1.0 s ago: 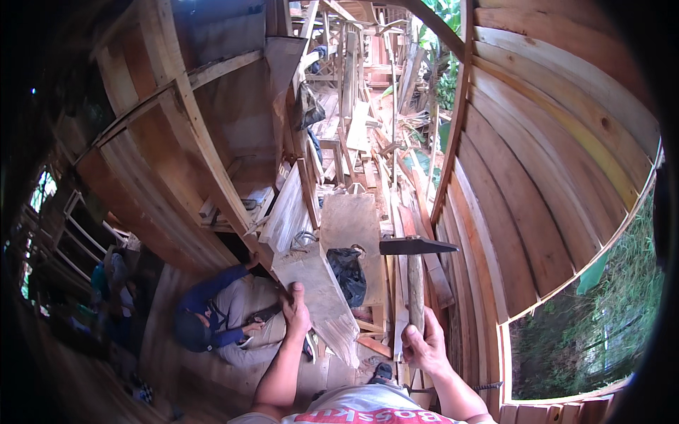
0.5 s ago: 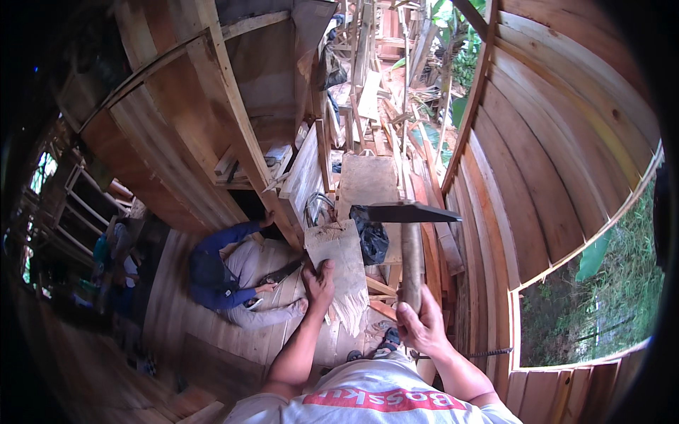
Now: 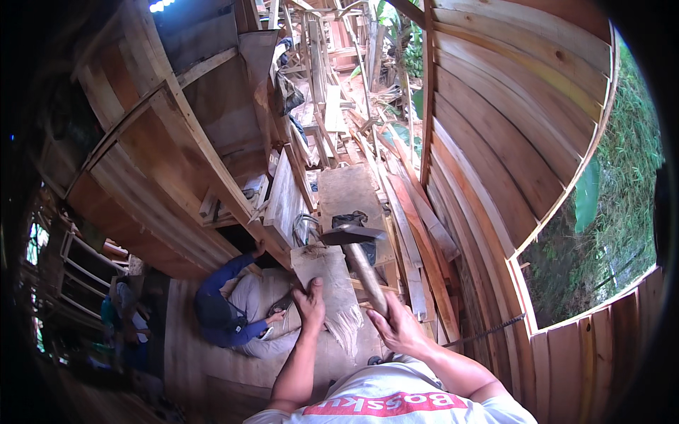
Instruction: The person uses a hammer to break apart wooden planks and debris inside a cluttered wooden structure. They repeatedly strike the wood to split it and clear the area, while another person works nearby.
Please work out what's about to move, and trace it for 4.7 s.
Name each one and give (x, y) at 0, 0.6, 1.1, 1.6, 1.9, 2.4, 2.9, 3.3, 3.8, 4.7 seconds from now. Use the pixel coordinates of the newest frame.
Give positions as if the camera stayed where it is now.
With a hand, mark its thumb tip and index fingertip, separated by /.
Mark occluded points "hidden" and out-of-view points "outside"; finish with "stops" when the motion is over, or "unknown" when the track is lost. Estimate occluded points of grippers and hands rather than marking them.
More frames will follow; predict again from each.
hammer with wooden handle: (361, 263) (379, 260) (379, 255) (396, 252) (371, 255) (405, 237) (425, 241) (408, 238) (350, 255) (413, 234)
thick wooden plank with splintered end: (329, 291) (333, 298) (333, 302) (334, 304) (335, 310) (340, 302) (338, 303) (332, 300) (331, 296) (327, 294)
left hand: (314, 277)/(307, 274) (309, 277)/(309, 277) (307, 279)/(315, 288) (306, 284)/(319, 283) (302, 282)/(320, 278) (308, 279)/(324, 272) (308, 279)/(321, 273) (302, 277)/(315, 270) (301, 272)/(312, 263) (295, 267)/(305, 262)
right hand: (373, 313)/(378, 300) (380, 317)/(384, 314) (378, 315)/(384, 305) (387, 319)/(398, 308) (382, 314)/(386, 309) (403, 306)/(407, 299) (401, 305)/(407, 299) (391, 304)/(401, 299) (383, 308)/(386, 299) (399, 304)/(409, 295)

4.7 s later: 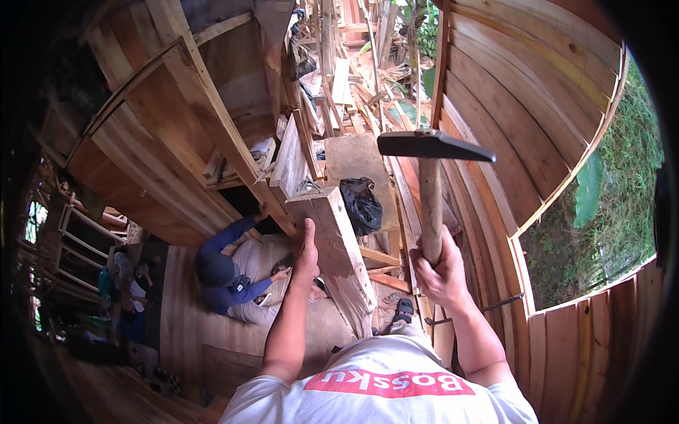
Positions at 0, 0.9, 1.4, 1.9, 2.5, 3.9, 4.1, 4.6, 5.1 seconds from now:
hammer with wooden handle: (431, 185) (423, 203) (360, 209) (372, 216) (435, 187) (454, 231) (491, 226) (500, 241) (503, 240)
thick wooden plank with splintered end: (336, 250) (333, 258) (336, 258) (328, 269) (340, 271) (397, 280) (394, 282) (407, 289) (409, 280)
left hand: (306, 220)/(314, 217) (316, 230)/(323, 239) (320, 226)/(326, 228) (306, 239)/(310, 232) (318, 244)/(325, 234) (377, 250)/(383, 236) (369, 252)/(377, 234) (386, 261)/(387, 245) (390, 248)/(395, 235)
right hand: (415, 255)/(424, 247) (401, 259)/(412, 254) (391, 259)/(397, 246) (398, 272)/(399, 258) (426, 269)/(430, 257) (478, 296)/(480, 283) (493, 294)/(495, 285) (498, 308)/(498, 297) (503, 301)/(506, 292)

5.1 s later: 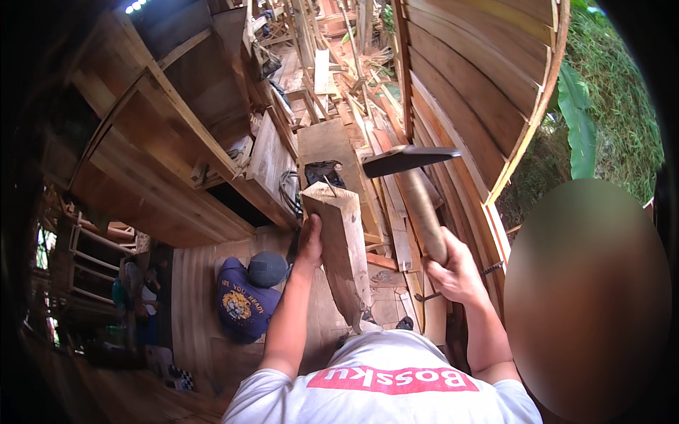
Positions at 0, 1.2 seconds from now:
thick wooden plank with splintered end: (342, 247) (369, 248)
left hand: (312, 216)/(329, 207) (368, 245)/(356, 225)
right hand: (429, 262)/(431, 252) (388, 260)/(402, 237)

